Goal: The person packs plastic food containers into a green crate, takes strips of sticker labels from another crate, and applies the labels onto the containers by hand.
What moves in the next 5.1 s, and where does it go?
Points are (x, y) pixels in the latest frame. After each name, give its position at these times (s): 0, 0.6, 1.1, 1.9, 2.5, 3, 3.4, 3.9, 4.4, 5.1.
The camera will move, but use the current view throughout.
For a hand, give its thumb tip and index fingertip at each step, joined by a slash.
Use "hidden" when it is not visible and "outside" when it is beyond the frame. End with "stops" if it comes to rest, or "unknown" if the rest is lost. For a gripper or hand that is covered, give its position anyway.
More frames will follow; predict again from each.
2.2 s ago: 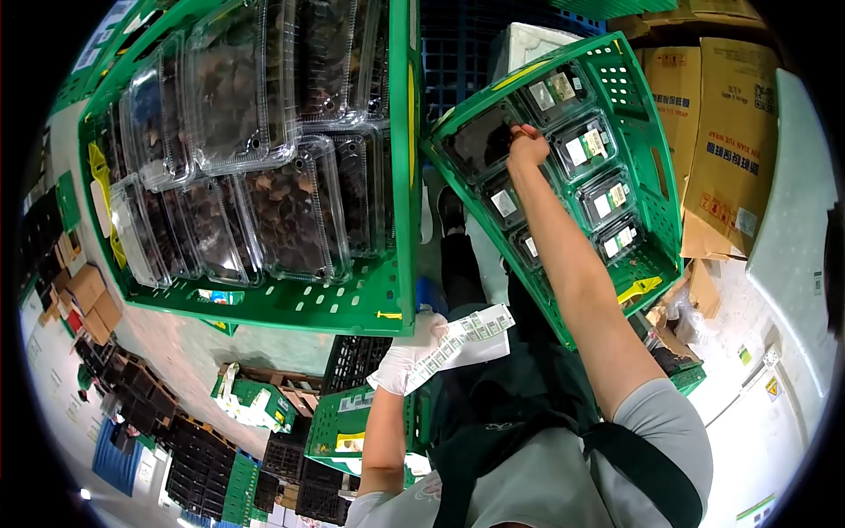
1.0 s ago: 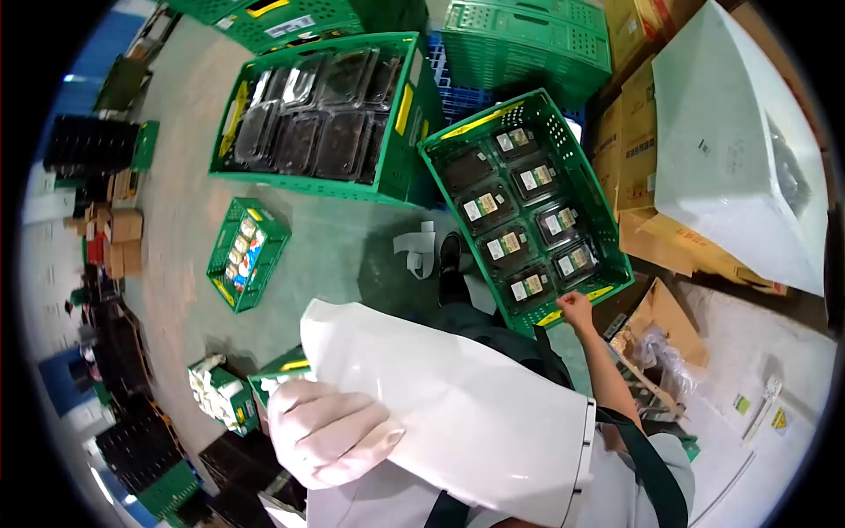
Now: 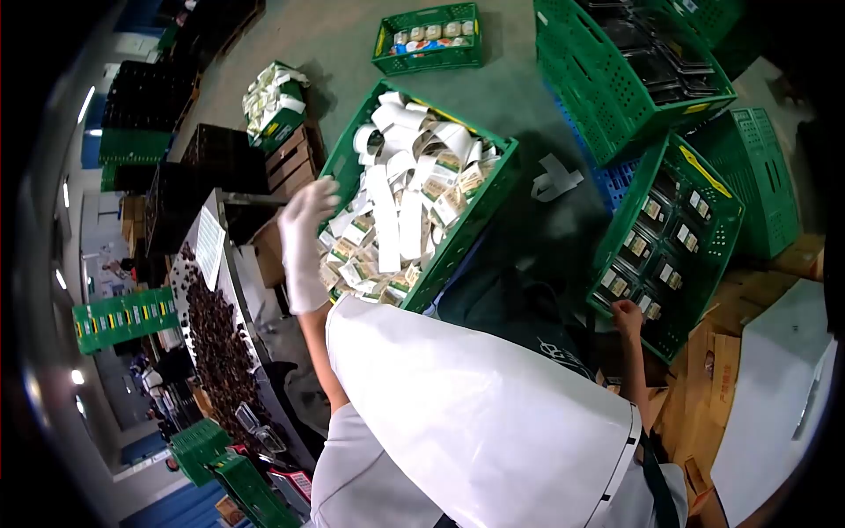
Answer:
long strip of product labels: (409, 244) (409, 244) (405, 237) (242, 205) (251, 254) (271, 267) (316, 246) (344, 223) (453, 147) (389, 149)
left hand: (322, 189)/(330, 181) (414, 212)/(404, 201) (405, 237)/(400, 232) (194, 212)/(178, 202) (187, 284)/(177, 275) (188, 310)/(184, 304) (203, 294)/(203, 287) (265, 264)/(268, 256) (392, 239)/(370, 215) (230, 212)/(233, 198)
right hand: (614, 302)/(614, 305) (573, 327)/(576, 331) (576, 312)/(577, 314) (514, 255)/(518, 256) (404, 240)/(421, 227) (384, 206)/(389, 199) (447, 140)/(443, 120) (687, 60)/(662, 25) (770, 65)/(732, 11) (717, 57)/(701, 39)

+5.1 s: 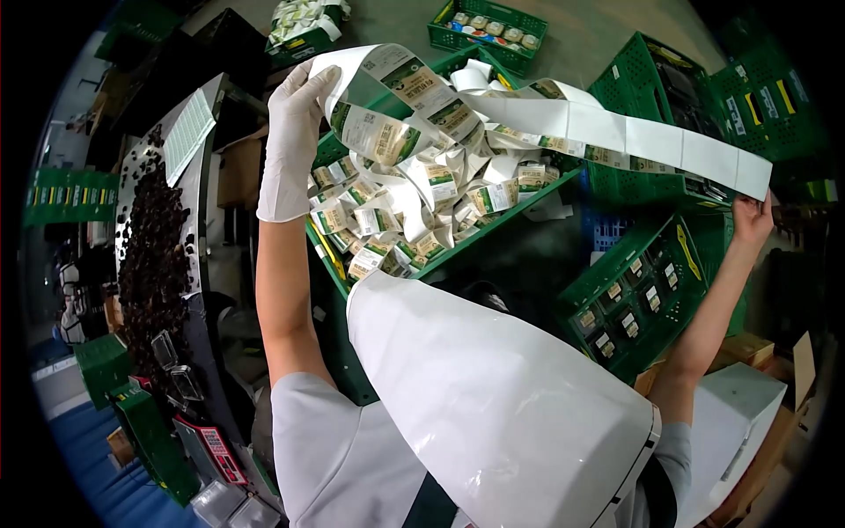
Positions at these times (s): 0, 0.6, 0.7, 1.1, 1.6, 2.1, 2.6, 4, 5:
long strip of product labels: (554, 119) (609, 143) (616, 153) (641, 160) (650, 170) (601, 164) (572, 165) (561, 44) (735, 250)
left hand: (330, 70)/(335, 59) (409, 197)/(404, 187) (442, 183)/(436, 172) (552, 180)/(551, 155) (521, 161)/(518, 154) (526, 178)/(523, 173) (526, 174)/(525, 171) outside (752, 237)/(763, 251)
right hand: (765, 193)/(762, 177) (766, 211)/(760, 176) (763, 226)/(756, 186) (761, 261)/(756, 221) (759, 283)/(762, 246) (667, 225)/(650, 178) (547, 186)/(558, 151) (518, 93)/(425, 114) (716, 277)/(708, 256)

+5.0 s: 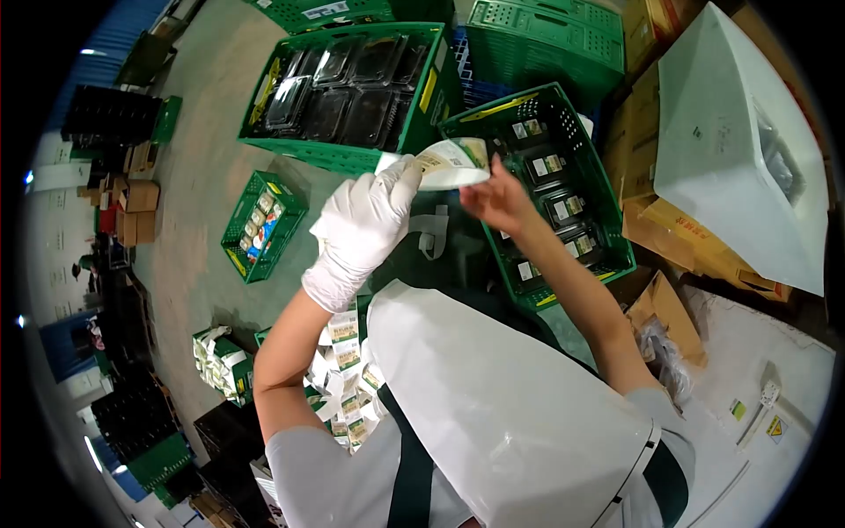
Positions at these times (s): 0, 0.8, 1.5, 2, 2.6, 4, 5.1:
long strip of product labels: (442, 165) (452, 229) (451, 236) (458, 235) (446, 167) (434, 191) (367, 230)
left hand: (393, 189)/(416, 166) (423, 226)/(428, 222) (452, 275)/(447, 268) (448, 276)/(447, 271) (475, 146)/(476, 139) (485, 211)/(487, 210) (454, 215)/(469, 199)
right hand: (502, 160)/(467, 173) (509, 160)/(518, 153) (483, 266)/(487, 271) (495, 237)/(487, 248) (465, 173)/(470, 160) (482, 190)/(486, 174) (487, 149)/(494, 153)

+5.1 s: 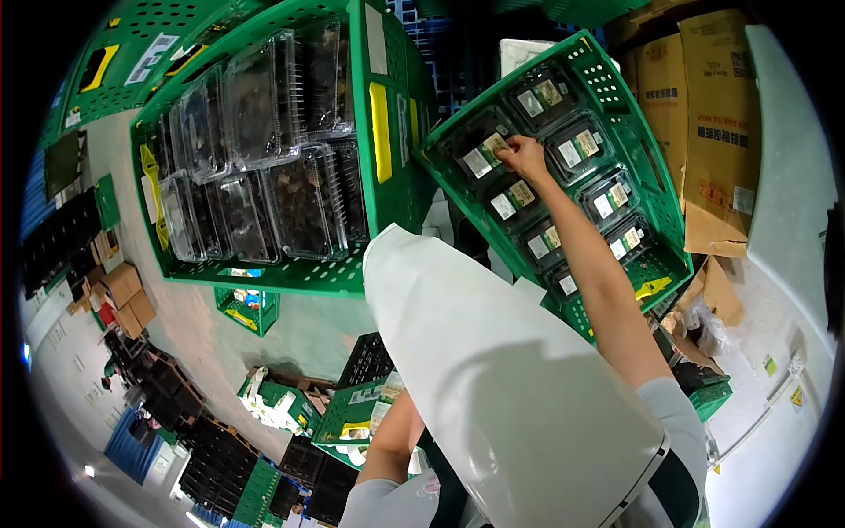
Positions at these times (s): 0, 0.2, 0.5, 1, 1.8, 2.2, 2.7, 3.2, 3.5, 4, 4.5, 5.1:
long strip of product labels: (389, 393) (389, 391) (390, 395) (391, 424) (226, 308) (154, 281) (183, 435) (212, 377) (215, 353) (188, 340) (271, 264) (609, 93)
clear plastic food container: (186, 218) (186, 218) (186, 218) (186, 218) (186, 218) (186, 218) (186, 218) (186, 218) (186, 217) (176, 205) (459, 28) (571, 95)
clear plastic food container: (201, 128) (201, 128) (201, 128) (201, 128) (201, 128) (201, 128) (201, 128) (201, 128) (208, 128) (168, 141) (659, 143) (610, 150)
clear plastic food container: (261, 100) (261, 100) (261, 100) (261, 100) (261, 100) (261, 100) (261, 100) (261, 100) (269, 110) (229, 139) (661, 203) (622, 201)
left hand: (490, 320)/(503, 283) (490, 322)/(500, 291) (491, 321)/(498, 297) (493, 322)/(492, 305) (207, 288)/(223, 287) (169, 297)/(176, 291) (149, 350)/(165, 355) (124, 236)/(145, 237) (154, 213)/(165, 209) (149, 208)/(153, 213) (427, 14)/(391, 15) (586, 85)/(563, 74)
right hand: (494, 152)/(504, 151) (489, 148)/(499, 146) (492, 148)/(499, 140) (535, 216)/(542, 218) (218, 311)/(240, 293) (113, 250)/(121, 231) (162, 263)/(167, 242) (160, 137)/(181, 102) (194, 103)/(228, 56) (161, 138)/(180, 97) (724, 200)/(744, 207) (639, 176)/(652, 168)

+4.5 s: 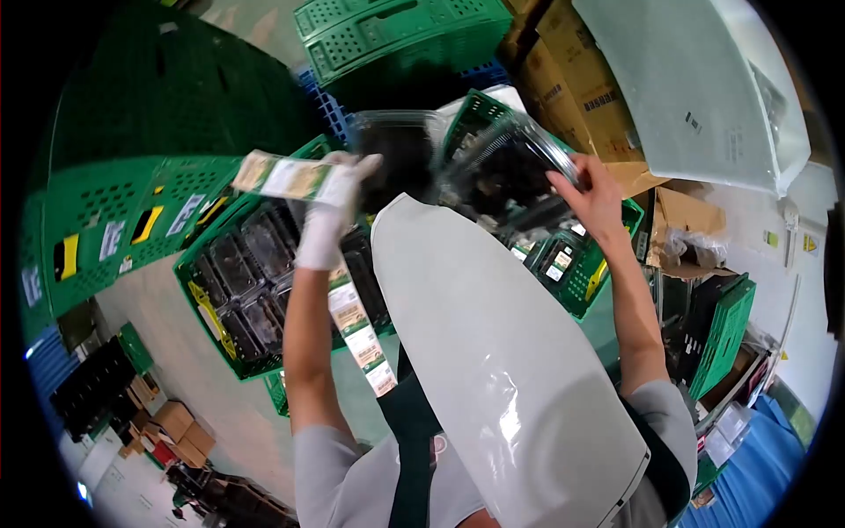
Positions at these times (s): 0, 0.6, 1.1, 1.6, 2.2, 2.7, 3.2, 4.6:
long strip of product labels: (350, 310) (506, 125) (331, 258) (293, 433) (238, 305) (267, 335) (265, 360) (498, 254)
clear plastic food container: (392, 156) (484, 138) (476, 146) stops
clear plastic food container: (508, 169) (528, 163) (518, 169) stops
clear plastic food container: (541, 191) (558, 192) stops
clear plastic food container: (299, 311) (299, 311) (299, 311) (299, 311) (298, 309) (297, 307) (292, 308) (547, 245)
clear plastic food container: hidden hidden hidden (260, 326) (260, 326) (262, 325) (260, 332) (462, 206)
left hand: (376, 166)/(359, 171) (487, 131)/(470, 130) (339, 254)/(346, 236) (240, 390)/(238, 379) (233, 324)/(221, 320) (249, 323)/(239, 306) (244, 322)/(234, 319) (512, 234)/(508, 219)
right hand: (547, 176)/(570, 168) (554, 169)/(562, 157) (518, 190)/(518, 180) (303, 293)/(300, 268) (296, 295)/(308, 272) (296, 299)/(310, 275) (286, 304)/(299, 283) (560, 247)/(572, 245)

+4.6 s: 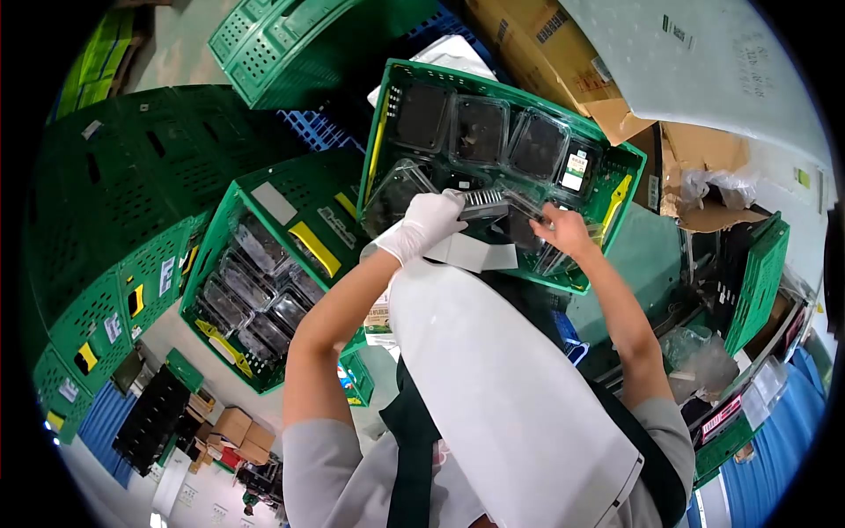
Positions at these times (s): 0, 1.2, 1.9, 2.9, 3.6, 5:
long strip of product labels: (449, 251) (275, 424) (291, 348) (401, 223) (346, 204) (406, 258)
clear plastic food container: (407, 198) (455, 201) stops
clear plastic food container: (260, 244) (270, 223) (422, 186) hidden hidden (401, 192)
left hand: (461, 224)/(455, 205) (264, 420)/(265, 408) (273, 343)/(285, 336) (381, 198)/(399, 195) (342, 201)/(358, 209) (396, 227)/(396, 225)
right hand: (533, 223)/(549, 218) (266, 262)/(261, 220) (433, 259)/(449, 216) (413, 244)/(416, 230) (301, 223)/(294, 190) (416, 239)/(430, 220)

